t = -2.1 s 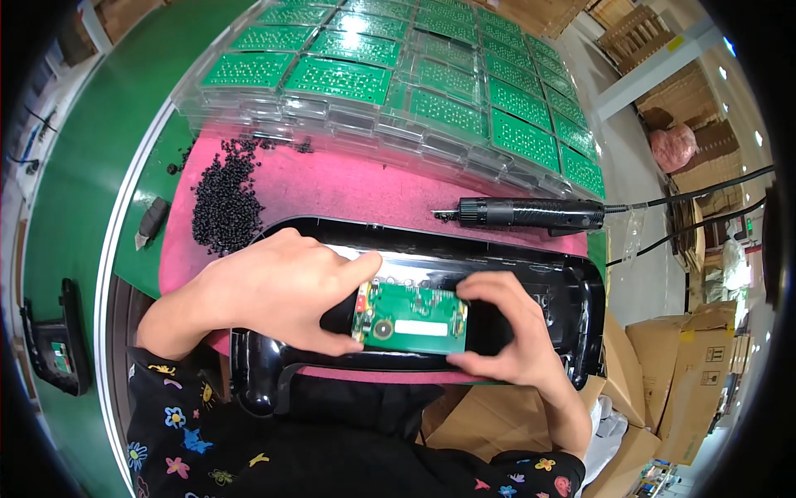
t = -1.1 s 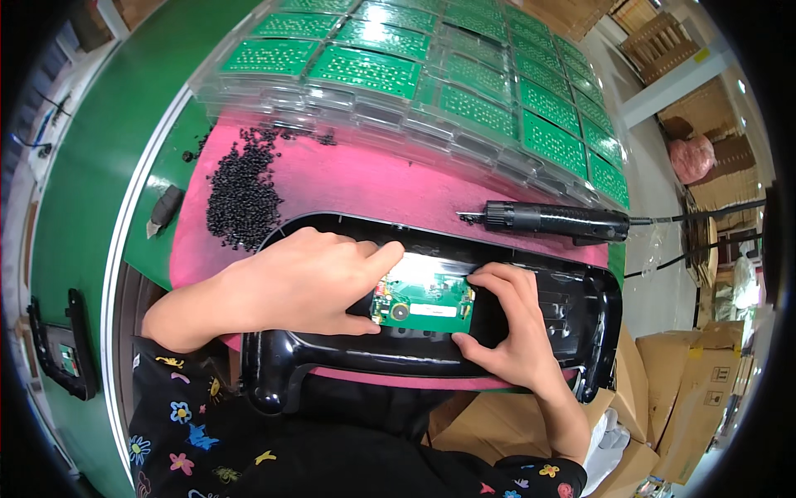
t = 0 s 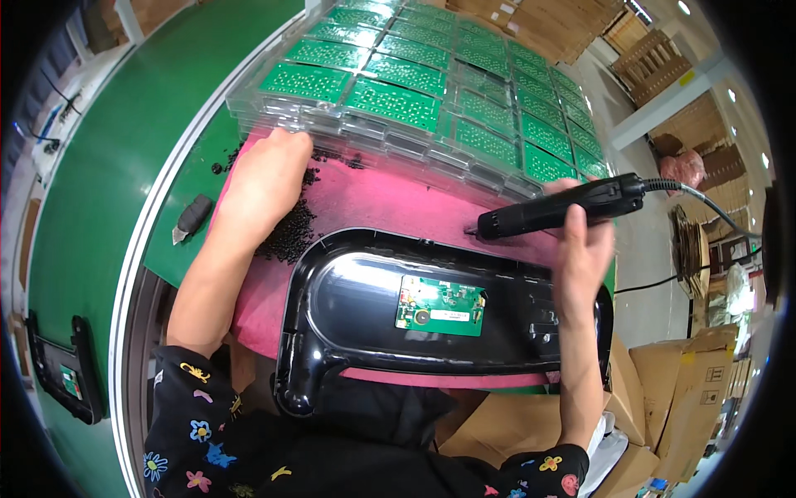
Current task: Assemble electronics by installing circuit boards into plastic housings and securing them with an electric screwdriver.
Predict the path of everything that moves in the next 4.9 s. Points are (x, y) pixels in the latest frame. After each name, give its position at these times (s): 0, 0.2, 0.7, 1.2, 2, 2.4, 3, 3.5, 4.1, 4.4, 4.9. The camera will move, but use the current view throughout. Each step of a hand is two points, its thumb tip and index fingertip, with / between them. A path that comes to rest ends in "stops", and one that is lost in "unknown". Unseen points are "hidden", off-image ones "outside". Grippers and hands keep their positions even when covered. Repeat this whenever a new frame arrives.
black electric screwdriver: (562, 208) (583, 217) (582, 307) (576, 335) (596, 315) (590, 304) (576, 289) (582, 323) (561, 312) (545, 301) (533, 293)
left hand: (289, 166)/(290, 162) (304, 162)/(308, 155) (437, 291)/(452, 280) (434, 291)/(437, 283) (430, 285)/(425, 275) (414, 329)/(414, 312) (406, 321)/(405, 308) (426, 321)/(415, 303) (433, 287)/(437, 273) (397, 282)/(422, 269) (426, 247)/(414, 244)
right hand: (571, 204)/(592, 177) (619, 207)/(599, 173) (661, 337)/(648, 265) (637, 410)/(659, 324) (596, 318)/(624, 269) (569, 301)/(597, 264) (555, 295)/(564, 254) (628, 358)/(633, 303) (634, 373)/(641, 292) (571, 332)/(591, 259) (516, 298)/(547, 248)

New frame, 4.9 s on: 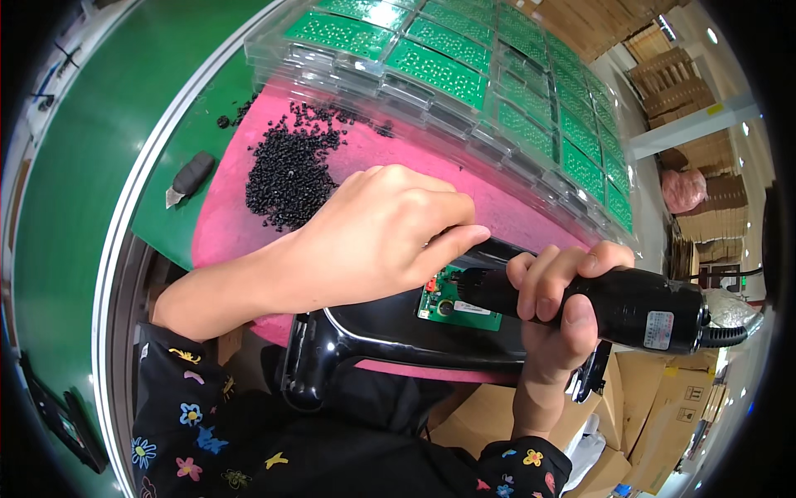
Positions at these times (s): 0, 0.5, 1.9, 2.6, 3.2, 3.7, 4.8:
black electric screwdriver: (582, 301) (577, 302) (611, 348) (584, 352) (548, 371) (562, 368) (611, 348)
left hand: (463, 234)/(449, 229) (452, 243)/(448, 228) (456, 299)/(462, 280) (457, 254)/(458, 243) (455, 276)/(452, 262) (442, 291)/(441, 277) (414, 314)/(459, 270)
right hand: (570, 305)/(598, 256) (549, 319)/(581, 263) (663, 398)/(682, 338) (579, 384)/(598, 314) (482, 407)/(519, 344) (520, 413)/(559, 350) (605, 364)/(616, 319)

